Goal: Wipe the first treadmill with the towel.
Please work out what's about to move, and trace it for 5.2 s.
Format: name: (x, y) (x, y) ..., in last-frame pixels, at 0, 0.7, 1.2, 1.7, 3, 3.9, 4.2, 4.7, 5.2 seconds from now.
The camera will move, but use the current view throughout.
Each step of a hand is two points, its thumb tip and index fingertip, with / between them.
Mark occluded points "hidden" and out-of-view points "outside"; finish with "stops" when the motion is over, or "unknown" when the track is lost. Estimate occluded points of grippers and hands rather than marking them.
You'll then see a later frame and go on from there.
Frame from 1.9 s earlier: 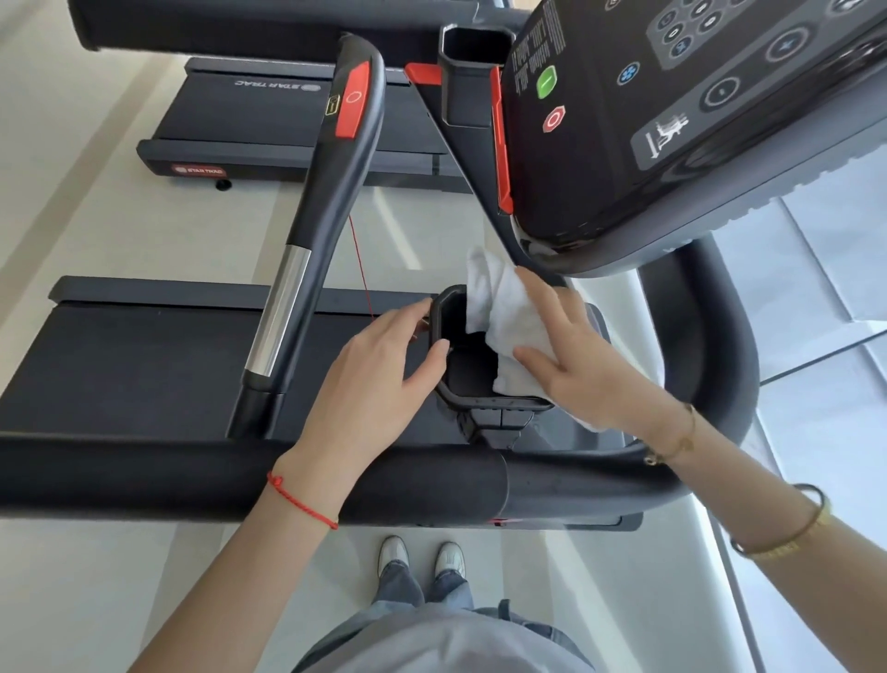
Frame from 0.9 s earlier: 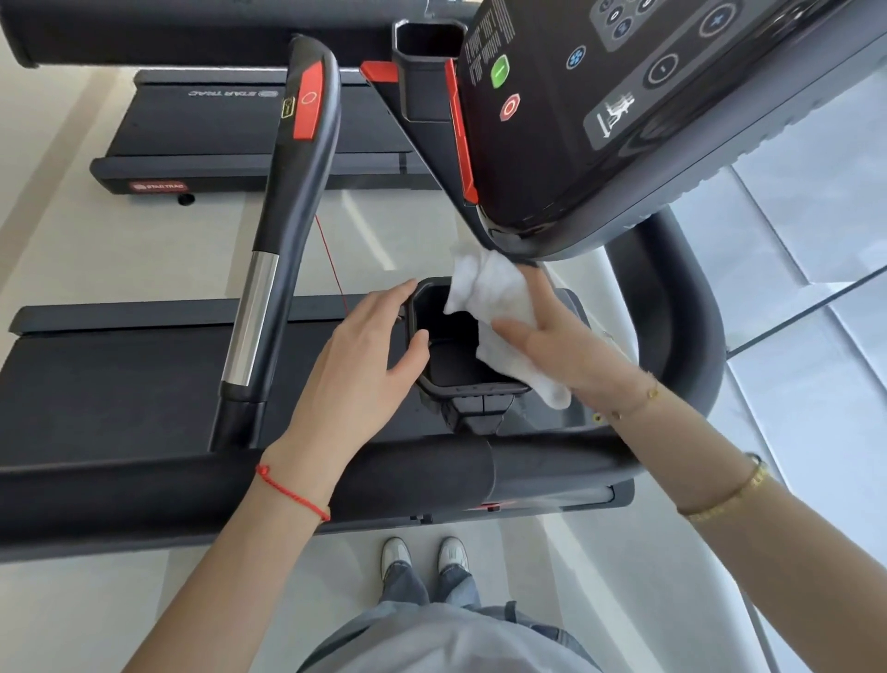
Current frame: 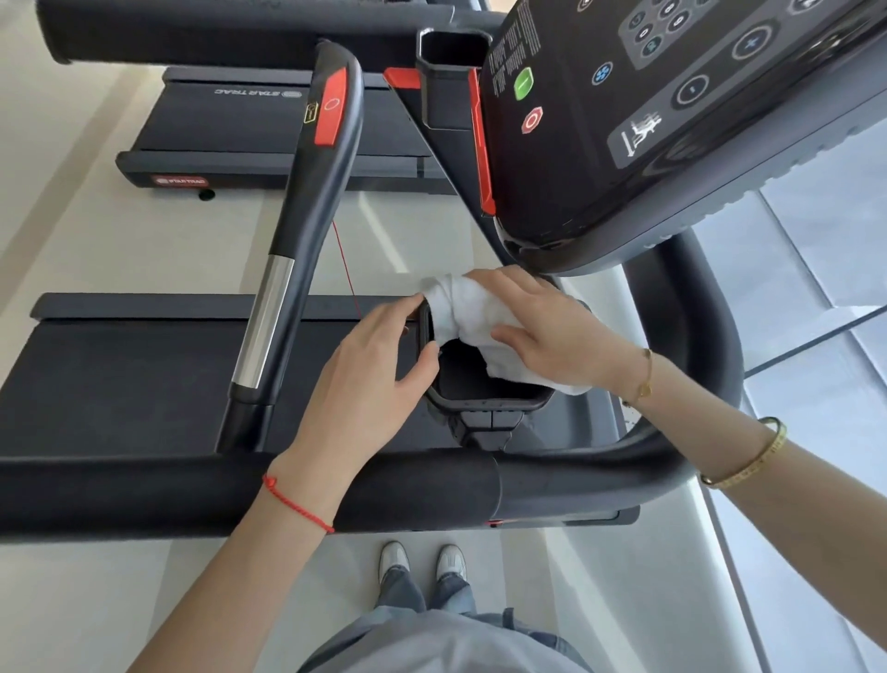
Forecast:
white towel: (478, 319) (524, 335) (480, 389) (480, 399) (444, 401) (501, 397) (513, 386) (471, 287) (446, 297)
left hand: (433, 344)/(421, 290) (433, 343)/(426, 302) (399, 330)/(420, 308) (404, 324)/(422, 303) (417, 335)/(426, 303) (421, 333)/(422, 296) (423, 339)/(423, 297) stops
right hand: (497, 325)/(471, 268) (530, 345)/(543, 286) (504, 417)/(469, 352) (503, 410)/(496, 385) (441, 414)/(464, 387) (498, 431)/(503, 387) (516, 413)/(503, 368) (468, 290)/(485, 265) (456, 324)/(451, 271)

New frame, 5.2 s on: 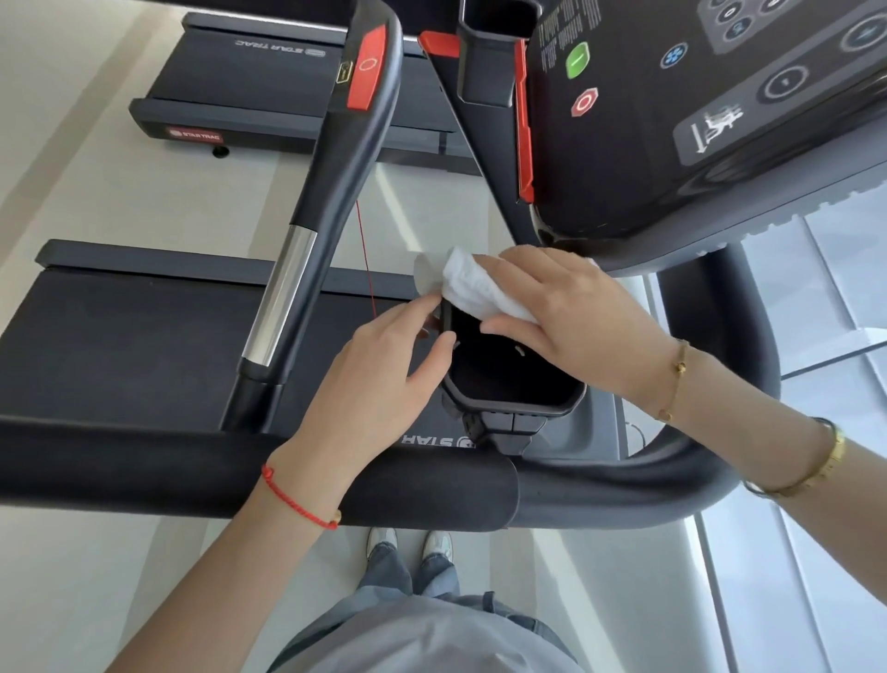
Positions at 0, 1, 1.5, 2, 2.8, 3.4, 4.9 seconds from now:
white towel: (475, 287) (488, 299) (566, 327) (559, 318) (544, 313) (499, 307) (562, 350)
left hand: (447, 333)/(444, 289) (452, 335)/(455, 291) (449, 334)/(461, 295) (449, 333)/(460, 294) (449, 333)/(456, 291) (450, 333)/(454, 288) (448, 333)/(460, 294)
right hand: (483, 317)/(482, 259) (506, 337)/(493, 264) (559, 307)/(585, 341) (531, 310)/(556, 302) (520, 325)/(544, 269) (501, 332)/(490, 263) (528, 354)/(575, 361)

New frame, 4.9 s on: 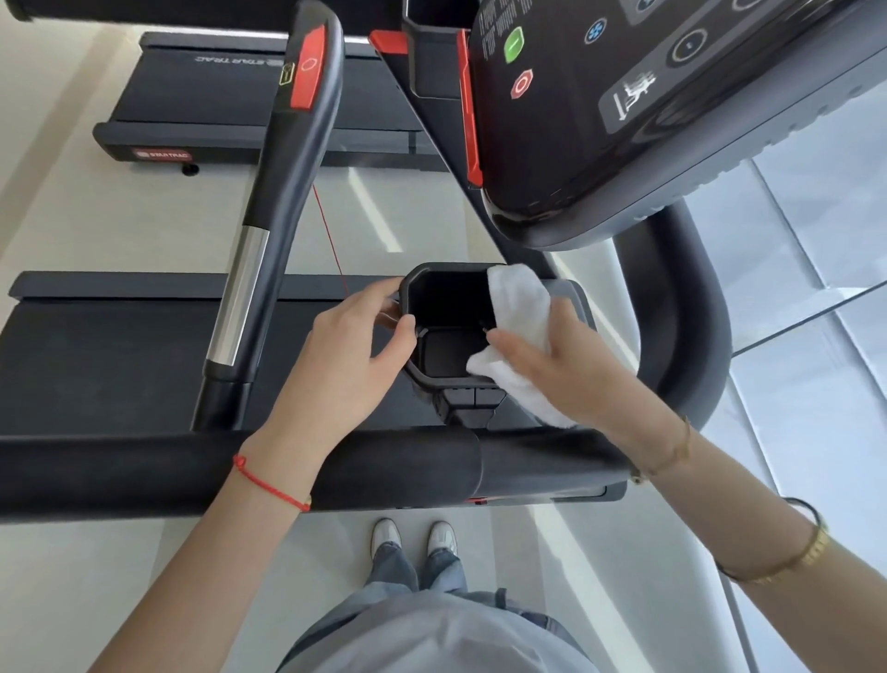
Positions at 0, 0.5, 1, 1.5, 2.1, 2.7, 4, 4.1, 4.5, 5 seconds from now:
white towel: (521, 326) (527, 308) (476, 395) (480, 391) (434, 463) (169, 464) outside outside outside outside
left hand: (408, 319)/(417, 280) (398, 321)/(404, 278) (385, 341)/(395, 302) (390, 343)/(397, 300) (312, 412)/(323, 371) (42, 457)/(73, 435) outside outside outside outside
right hand: (488, 333)/(535, 336) (501, 326)/(515, 251) (455, 401)/(454, 383) (464, 387)/(458, 379) (428, 495)/(399, 432) (130, 484)/(155, 425) outside outside outside outside

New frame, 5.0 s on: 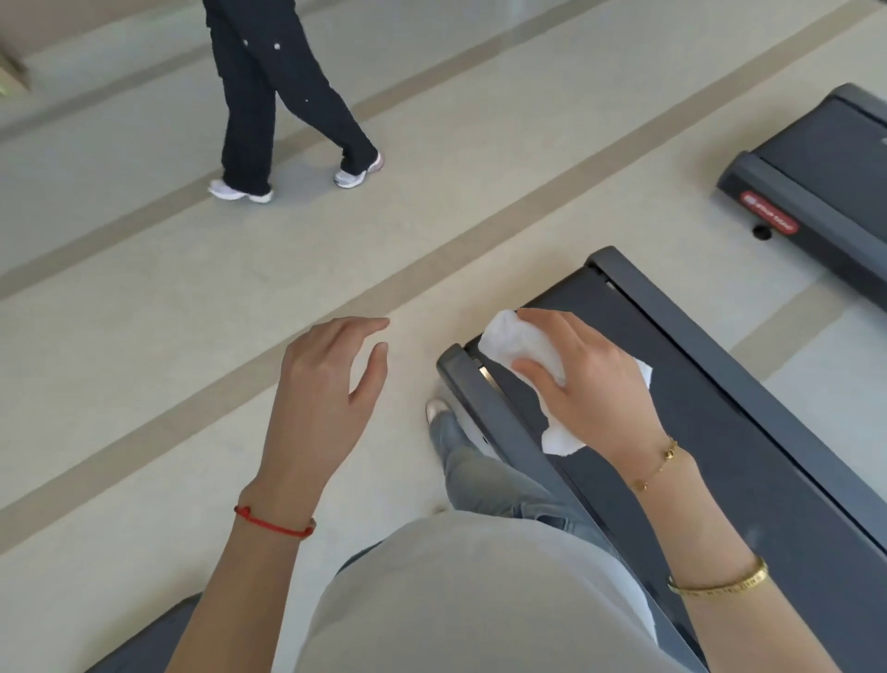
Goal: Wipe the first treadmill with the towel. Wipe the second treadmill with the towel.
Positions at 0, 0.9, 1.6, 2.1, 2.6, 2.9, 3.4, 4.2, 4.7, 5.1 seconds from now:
white towel: (535, 354) (546, 39) outside outside outside outside outside outside outside outside
left hand: (376, 350)/(383, 329) outside outside outside outside outside outside outside outside outside
right hand: (522, 360)/(523, 319) (536, 40)/(548, 22) outside outside outside outside outside outside outside outside

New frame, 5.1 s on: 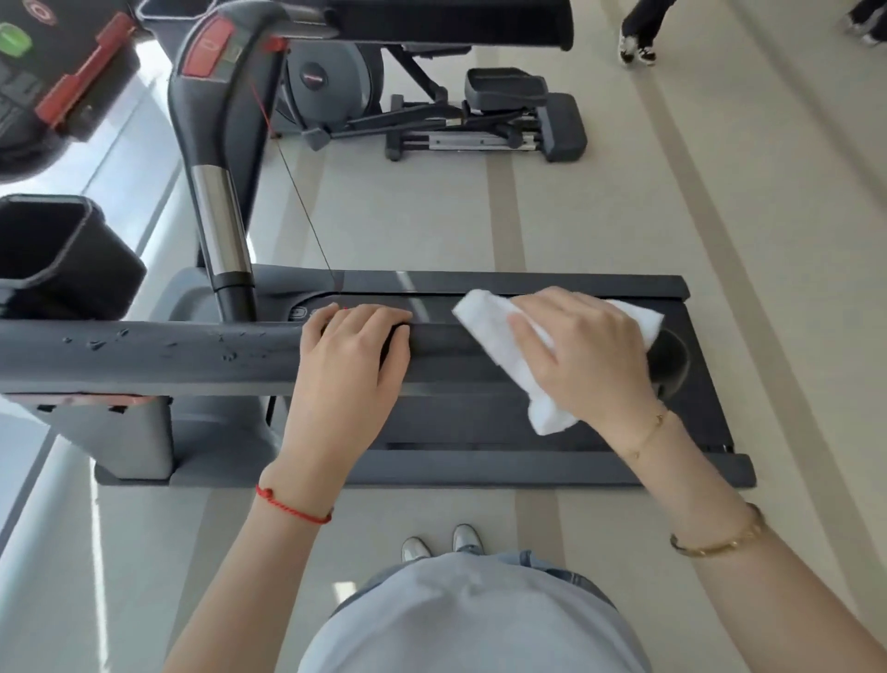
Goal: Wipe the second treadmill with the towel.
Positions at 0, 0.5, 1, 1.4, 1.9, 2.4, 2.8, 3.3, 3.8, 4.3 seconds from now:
white towel: (513, 340) (565, 339) (614, 339) (614, 335) (446, 345) (160, 340) (94, 342) (106, 338) (116, 333) (92, 330)
left hand: (393, 329)/(403, 324) (456, 327)/(463, 321) (476, 331)/(481, 326) (477, 332)/(483, 326) (353, 327)/(361, 307) (33, 319)/(59, 300) outside outside outside outside
right hand: (520, 312)/(514, 320) (578, 310)/(575, 326) (619, 303)/(614, 324) (617, 304)/(617, 322) (447, 322)/(443, 313) (149, 320)/(165, 303) (86, 319)/(102, 307) (95, 307)/(120, 305) (94, 293)/(137, 312) (72, 300)/(117, 311)

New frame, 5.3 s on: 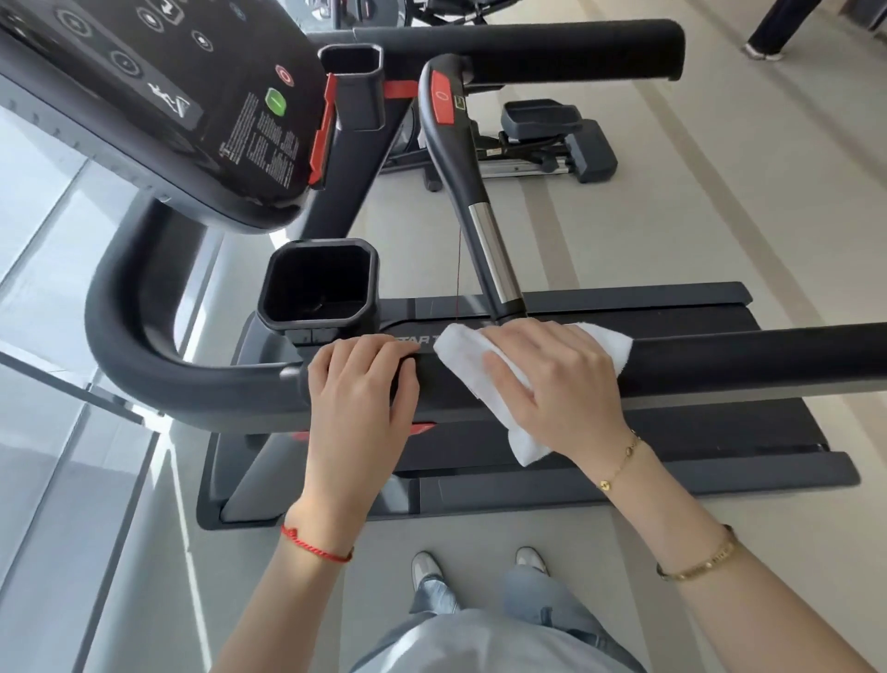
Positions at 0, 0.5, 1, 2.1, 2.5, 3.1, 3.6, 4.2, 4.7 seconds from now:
white towel: (488, 372) (651, 361) (813, 363) outside (782, 352) (510, 374) (333, 380) (309, 259) (320, 263)
left hand: (398, 364)/(409, 354) (560, 353)/(562, 343) (738, 343)/(730, 343) (826, 333)/(814, 335) (727, 344)/(723, 340) (433, 362)/(442, 350) (262, 359)/(278, 339) (263, 277)/(260, 267) (268, 280)/(263, 261)
right hand: (495, 345)/(488, 339) (669, 336)/(654, 336) (828, 346)/(790, 325) outside/(878, 318) (803, 328)/(769, 327) (517, 360)/(507, 334) (322, 360)/(336, 349) (296, 247)/(294, 227) (291, 245)/(281, 236)

